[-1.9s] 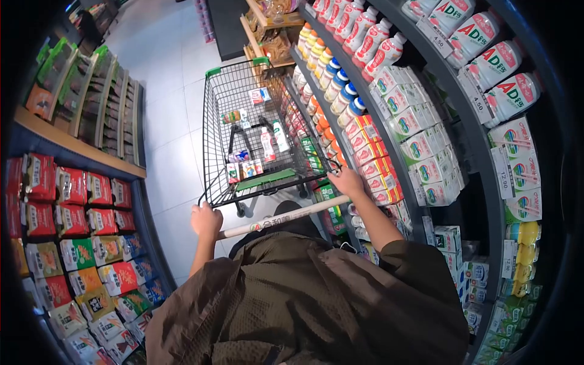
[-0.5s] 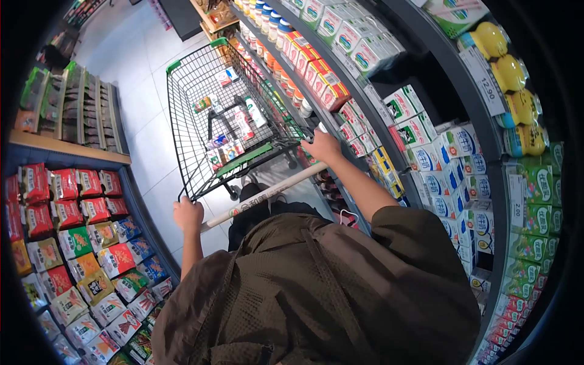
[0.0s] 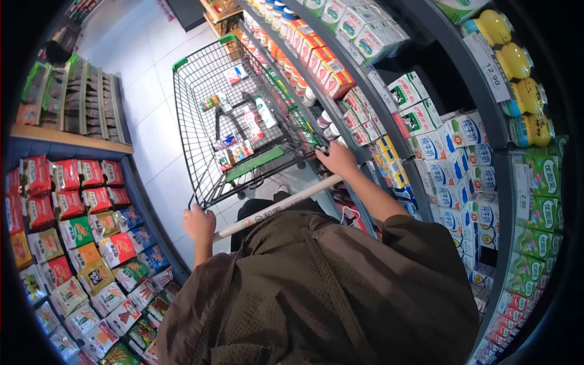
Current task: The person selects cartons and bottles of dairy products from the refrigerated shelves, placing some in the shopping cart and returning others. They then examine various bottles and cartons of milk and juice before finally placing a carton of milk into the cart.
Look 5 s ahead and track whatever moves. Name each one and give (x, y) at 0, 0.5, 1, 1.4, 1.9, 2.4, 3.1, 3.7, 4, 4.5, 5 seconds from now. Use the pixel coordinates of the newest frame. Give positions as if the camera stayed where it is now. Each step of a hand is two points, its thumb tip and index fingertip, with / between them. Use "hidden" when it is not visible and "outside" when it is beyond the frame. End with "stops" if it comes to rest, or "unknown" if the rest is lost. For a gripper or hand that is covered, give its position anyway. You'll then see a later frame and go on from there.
wire shopping cart with green trim: (239, 128) (235, 142) (246, 164) (264, 181) (267, 191) (270, 173) (276, 152) (279, 149) (279, 157) (282, 171) (277, 171)
white, green and red milk carton: (223, 161) (223, 161) (223, 161) (223, 161) (223, 161) (223, 161) (250, 184) (248, 185) (253, 182) (281, 221) (283, 231)
left hand: (207, 212)/(198, 211) (215, 226)/(207, 226) (229, 248)/(222, 247) (242, 262)/(233, 258) (254, 270)/(243, 265) (264, 214)/(258, 211) (252, 188)/(244, 192) (252, 190)/(241, 189) (255, 185)/(247, 184) (275, 214)/(264, 209) (285, 225)/(269, 217)
right hand: (318, 153)/(332, 150) (325, 169)/(339, 168) (339, 189)/(352, 188) (349, 206)/(363, 206) (357, 217)/(368, 215) (355, 214)/(367, 199) (352, 208)/(362, 196) stops

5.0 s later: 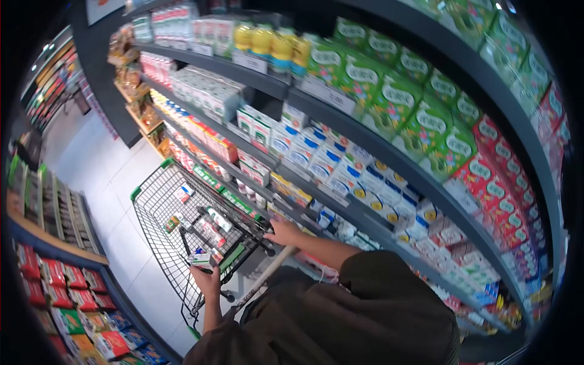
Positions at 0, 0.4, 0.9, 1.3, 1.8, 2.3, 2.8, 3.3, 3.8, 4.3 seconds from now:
wire shopping cart with green trim: (199, 228) (191, 229) (194, 235) (205, 241) (227, 249) (229, 253) (216, 245) (192, 229) (173, 220) (173, 220)
white, green and red milk carton: (201, 261) (200, 262) (204, 263) (210, 269) (224, 281) (237, 289) (223, 279) (200, 259) (192, 250) (188, 223)
left hand: (215, 266)/(200, 264) (215, 266)/(198, 262) (216, 268)/(201, 265) (222, 274)/(206, 269) (235, 284)/(219, 282) (248, 293)/(230, 291) (236, 283)/(217, 280) (210, 265)/(193, 260) (198, 256)/(180, 248) (193, 251)/(173, 245)
right hand: (265, 237)/(273, 225) (265, 235)/(273, 223) (264, 236)/(272, 224) (271, 278)/(279, 266) (298, 295)/(296, 276) (300, 273)/(305, 246) (287, 254)/(297, 244) (261, 235)/(272, 227) (198, 253)/(198, 227) (178, 221)/(188, 214)

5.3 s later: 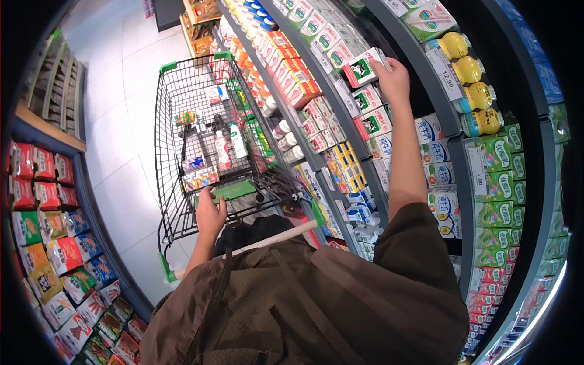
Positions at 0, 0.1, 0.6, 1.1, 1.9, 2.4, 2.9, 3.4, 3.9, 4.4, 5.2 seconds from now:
white, green and red milk carton: (364, 68) (363, 69) (355, 78) stops
blue and white peanut milk can: (193, 164) (193, 164) (193, 164) (193, 164) (193, 164) (193, 164) (193, 164) (193, 164) (193, 164) (198, 171) (215, 184)
left hand: (221, 199)/(211, 188) (221, 199)/(212, 189) (222, 198)/(213, 189) (226, 203)/(217, 201) (232, 207)/(220, 204) (232, 206)/(221, 203) (227, 206)/(221, 201) (209, 181)/(203, 181) (199, 169)/(195, 153) (202, 169)/(196, 158) (217, 172)/(228, 176)
right hand: (371, 60)/(382, 61) (369, 62)/(378, 63) (354, 74)/(364, 72) (341, 81)/(357, 69) (293, 180)/(302, 188) (293, 180)/(302, 189) (294, 181)/(299, 184) (298, 181)/(302, 186) (296, 180)/(300, 186) (296, 182)/(300, 187) (291, 183)/(301, 173)

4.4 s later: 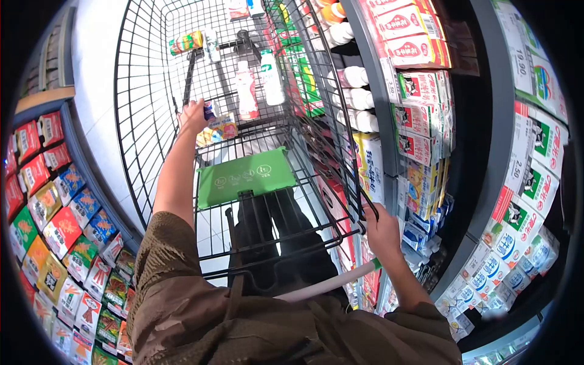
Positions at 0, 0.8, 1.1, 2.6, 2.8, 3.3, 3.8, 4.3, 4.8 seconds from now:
wire shopping cart with green trim: (230, 105) (239, 201) (294, 336) (317, 270) (318, 268) (330, 273) (333, 281) (338, 300) (347, 315)
blue and white peanut milk can: (209, 110) (242, 209) (315, 301) (394, 322) (388, 322) (389, 320) (379, 326) (382, 339) (374, 340)
left hand: (211, 123)/(203, 104) (234, 222)/(256, 210) (301, 340)/(316, 318) (288, 309)/(270, 302) (288, 309)/(272, 303) (298, 310)/(286, 305) (299, 315)/(290, 312) (305, 324)/(298, 320) (315, 330)/(310, 327)
right hand: (367, 207)/(368, 209) (368, 236)/(385, 216) (337, 353)/(336, 313) (432, 327)/(398, 340) (427, 325)/(392, 338) (424, 323)/(395, 334) (411, 329)/(386, 341) (411, 344)/(388, 352) (397, 344)/(378, 351)

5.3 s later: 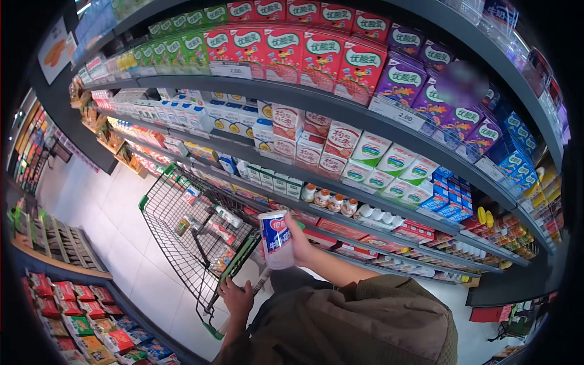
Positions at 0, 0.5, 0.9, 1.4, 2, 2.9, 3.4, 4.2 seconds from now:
wire shopping cart with green trim: (205, 233) (227, 238) (246, 250) (255, 257) (322, 302) (258, 252) (244, 239) (234, 229)
blue and white peanut milk can: (277, 240) (319, 242) (361, 237) (379, 231) (388, 228) (393, 12) outside outside
left hand: (249, 285)/(228, 279) (271, 293)/(251, 287) (288, 299)/(266, 294) (306, 303)/(280, 296) (405, 221)/(384, 187) unknown
right hand: (288, 212)/(262, 233) (327, 212)/(302, 236) (374, 204)/(344, 230) (376, 246)/(364, 216) (372, 270)/(387, 190) unknown

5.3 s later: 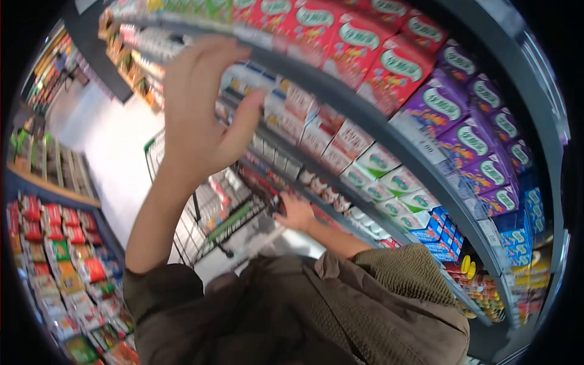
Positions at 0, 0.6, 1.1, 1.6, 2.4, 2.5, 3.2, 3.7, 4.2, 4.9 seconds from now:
wire shopping cart with green trim: (208, 201) (189, 186) (179, 185) (175, 190) (175, 195) (174, 195) (170, 192) (162, 182) (153, 170) (145, 150)
left hand: (252, 86)/(243, 50) (192, 249)/(179, 249) (187, 247)/(174, 244) (186, 247)/(175, 245) (192, 254)/(180, 253) (193, 254)/(181, 254) (187, 249)/(174, 247) (177, 238)/(165, 236) (166, 224)/(153, 223) (151, 205)/(139, 204)
right hand: (277, 216)/(284, 195) (257, 200)/(263, 179) (248, 188)/(258, 174) (253, 174)/(265, 178) (255, 177)/(267, 179) (255, 177)/(267, 179) (247, 170)/(260, 173) (234, 160)/(247, 163) (218, 147)/(231, 151) (199, 132)/(210, 135)

